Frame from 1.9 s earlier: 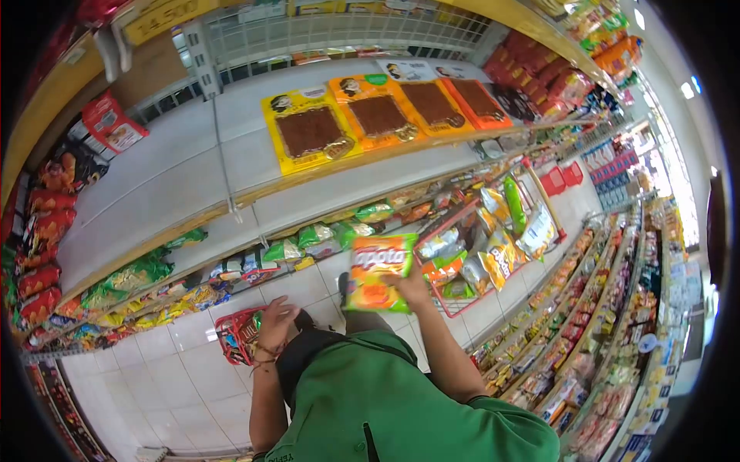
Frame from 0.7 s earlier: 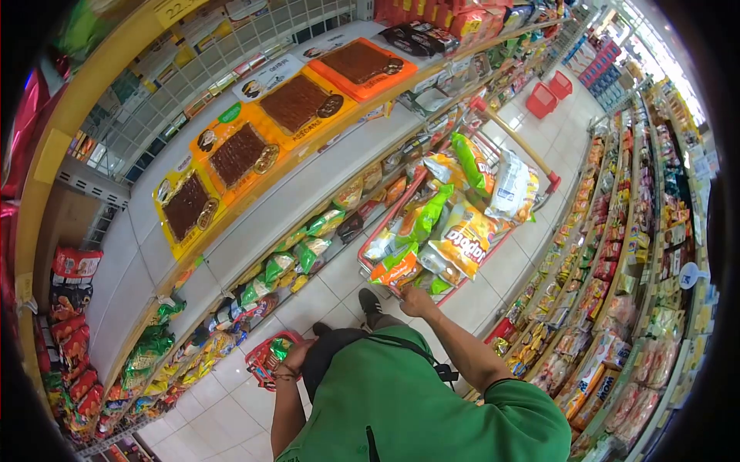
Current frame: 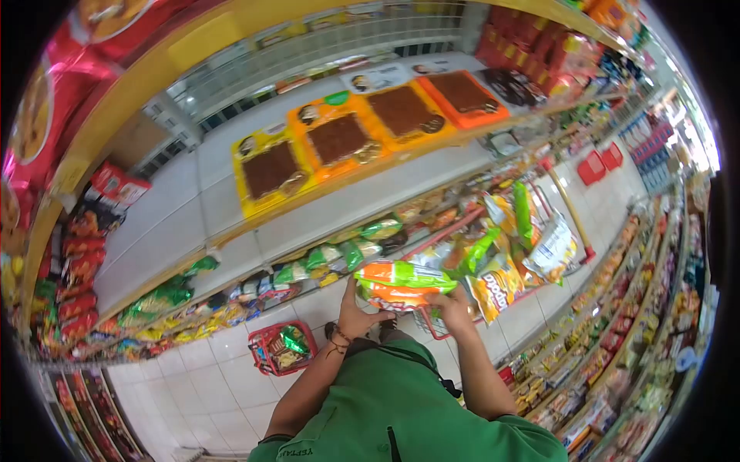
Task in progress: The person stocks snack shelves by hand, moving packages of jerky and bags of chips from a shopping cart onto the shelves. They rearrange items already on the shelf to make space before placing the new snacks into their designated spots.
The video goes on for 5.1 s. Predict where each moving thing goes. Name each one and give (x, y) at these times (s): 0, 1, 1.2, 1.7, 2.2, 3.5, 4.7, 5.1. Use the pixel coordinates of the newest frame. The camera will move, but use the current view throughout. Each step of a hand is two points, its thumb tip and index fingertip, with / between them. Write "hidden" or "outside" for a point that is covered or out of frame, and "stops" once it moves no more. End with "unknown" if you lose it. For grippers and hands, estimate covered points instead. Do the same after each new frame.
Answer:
green and orange Japota chip bag: (404, 284) (269, 328) (272, 325) (305, 299) (276, 307) (217, 258) stops
green and orange Japota chip bag: (475, 252) (471, 255) (484, 237) (356, 318) (328, 322) (230, 260) stops
left hand: (393, 316)/(363, 267) (264, 344)/(262, 332) (272, 340)/(263, 328) (307, 328)/(300, 309) (271, 341)/(279, 313) (234, 272)/(218, 256) (227, 270)/(213, 269) (207, 255)/(226, 250)
right hand: (428, 296)/(427, 291) (464, 249)/(495, 231) (470, 256)/(499, 236) (345, 352)/(351, 313) (317, 343)/(322, 321) (232, 269)/(238, 241) (232, 270)/(241, 236) (231, 243)/(242, 228)

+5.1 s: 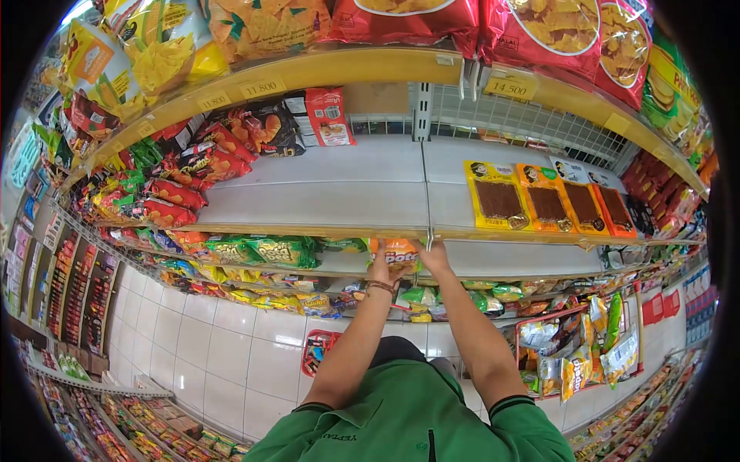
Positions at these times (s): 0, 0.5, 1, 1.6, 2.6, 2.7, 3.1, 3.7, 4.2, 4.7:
green and orange Japota chip bag: (614, 319) (614, 319) (614, 319) (622, 324) (497, 333) (482, 329) (459, 285) (443, 250) (447, 246) (450, 243)
green and orange Japota chip bag: (530, 381) (530, 381) (530, 381) (530, 381) hidden hidden hidden hidden (530, 363) (527, 365)
left hand: (381, 238)/(392, 244) (383, 238)/(367, 257) (368, 283)/(374, 290) (478, 344)/(481, 346) (492, 357)/(484, 338) (478, 351)/(477, 340) (459, 295)/(456, 284) (440, 230)/(451, 229) (441, 223)/(447, 219) (460, 240)/(453, 241)
right hand: (410, 240)/(421, 233) (409, 244)/(424, 240) (487, 324)/(492, 315) (610, 346)/(621, 343) (548, 345)/(561, 317) (524, 351)/(547, 311) (480, 292)/(486, 276) (491, 320)/(494, 305) (542, 362)/(546, 357) (544, 372)/(547, 369)

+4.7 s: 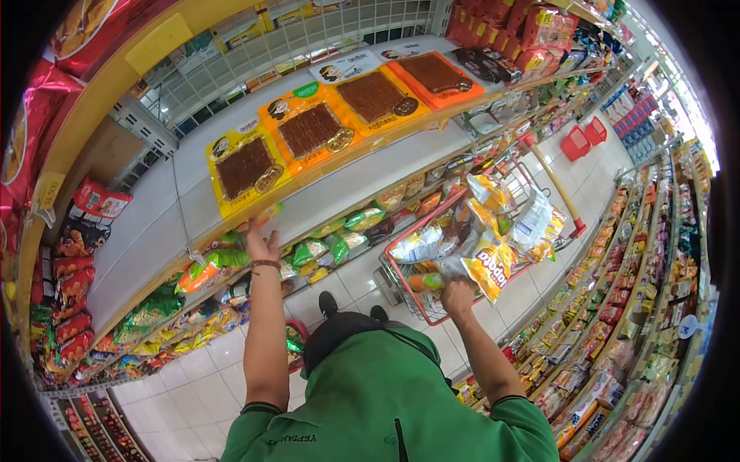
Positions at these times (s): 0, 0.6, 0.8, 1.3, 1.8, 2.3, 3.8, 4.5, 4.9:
green and orange Japota chip bag: (427, 282) (406, 259) (379, 291) (349, 304) (289, 279) (275, 228) (255, 229) stops
left hand: (253, 218)/(255, 219) (359, 294)/(360, 286) (352, 305)/(348, 290) (311, 309)/(306, 296) (252, 297)/(254, 289) (226, 288)/(202, 293) (240, 287)/(231, 295) (329, 293)/(317, 286) (341, 310)/(334, 304)
right hand: (444, 287)/(447, 281) (441, 264)/(436, 263) (419, 291)/(415, 285) (387, 279)/(390, 282) (321, 284)/(319, 274) (284, 242)/(287, 227) (433, 260)/(451, 251) (553, 253)/(558, 254) (551, 252)/(553, 256)

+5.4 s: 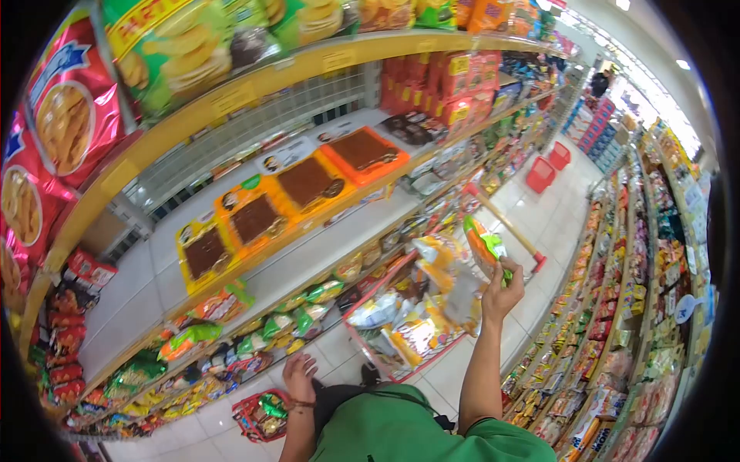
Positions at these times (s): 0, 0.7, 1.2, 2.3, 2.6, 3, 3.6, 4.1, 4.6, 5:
green and orange Japota chip bag: (487, 249) (235, 324) (222, 316) (220, 316) (222, 315) stops
left hand: (300, 358)/(300, 353) (218, 340)/(244, 324) (213, 332)/(226, 323) (224, 339)/(220, 342) (208, 351)/(184, 336) (203, 344)/(184, 328) (182, 337)/(171, 334) (190, 355)/(164, 354) (233, 321)/(213, 298) (232, 319)/(212, 303)
right hand: (502, 265)/(503, 265) (245, 312)/(252, 294) (242, 308)/(244, 309) (227, 341)/(235, 314) (228, 336)/(221, 317) (238, 331)/(226, 313) (226, 325)/(235, 302) (237, 334)/(246, 293) (245, 325)/(241, 291) (248, 322)/(245, 284)

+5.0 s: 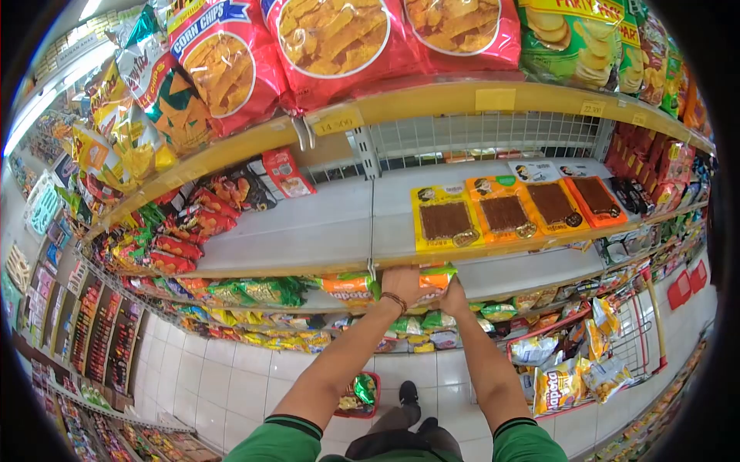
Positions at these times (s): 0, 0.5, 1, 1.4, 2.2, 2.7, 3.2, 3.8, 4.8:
green and orange Japota chip bag: (348, 285) (348, 285) (348, 285) (348, 285) (365, 283) (367, 289) (356, 284) stops
yellow and white Japota chip bag: (560, 387) (560, 387) (560, 387) (560, 387) (560, 387) (560, 387) (570, 378) (533, 353) (495, 251)
left hand: (436, 294)/(419, 270) (412, 319)/(422, 297) (417, 301)/(437, 290) (413, 309)/(428, 295) (375, 290)/(354, 260) (368, 291)/(358, 271) (439, 376)/(433, 359) (517, 377)/(511, 350) (476, 250)/(480, 233)
right hand: (429, 304)/(446, 269) (423, 316)/(450, 292) (419, 302)/(446, 280) (420, 312)/(453, 280) (467, 276)/(456, 267) (482, 301)/(487, 289) (555, 393)/(572, 376) (533, 375)/(549, 351) (484, 254)/(493, 236)

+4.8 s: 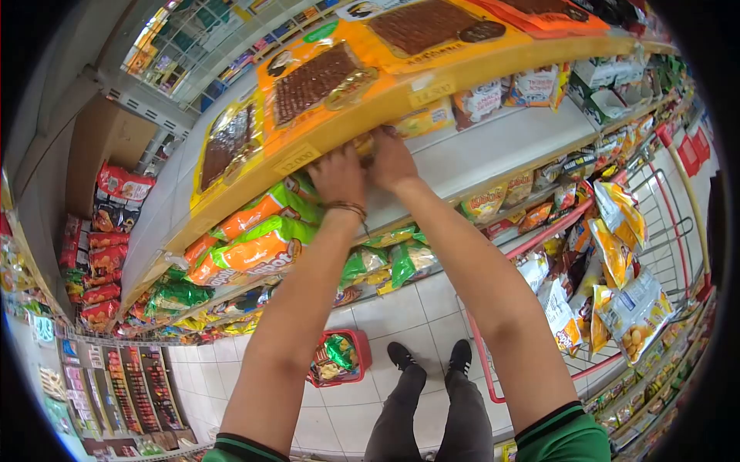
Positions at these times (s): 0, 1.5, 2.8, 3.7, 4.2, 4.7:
yellow and white Japota chip bag: (362, 150) (324, 164) hidden hidden hidden hidden
yellow and white Japota chip bag: (620, 214) (488, 269) (361, 164) (320, 184) (320, 184) hidden
yellow and white Japota chip bag: (610, 252) (610, 252) (610, 252) (619, 273) (457, 323) (340, 198)
left hand: (352, 158)/(343, 130) (505, 324)/(453, 281) (352, 179)/(344, 136) (524, 408)/(543, 353) (443, 371)/(430, 333) (330, 223)/(332, 227)
right hand: (366, 158)/(372, 126) (516, 329)/(547, 285) (399, 192)/(406, 154) (641, 292)/(666, 263) (511, 367)/(560, 298) (380, 204)/(392, 173)

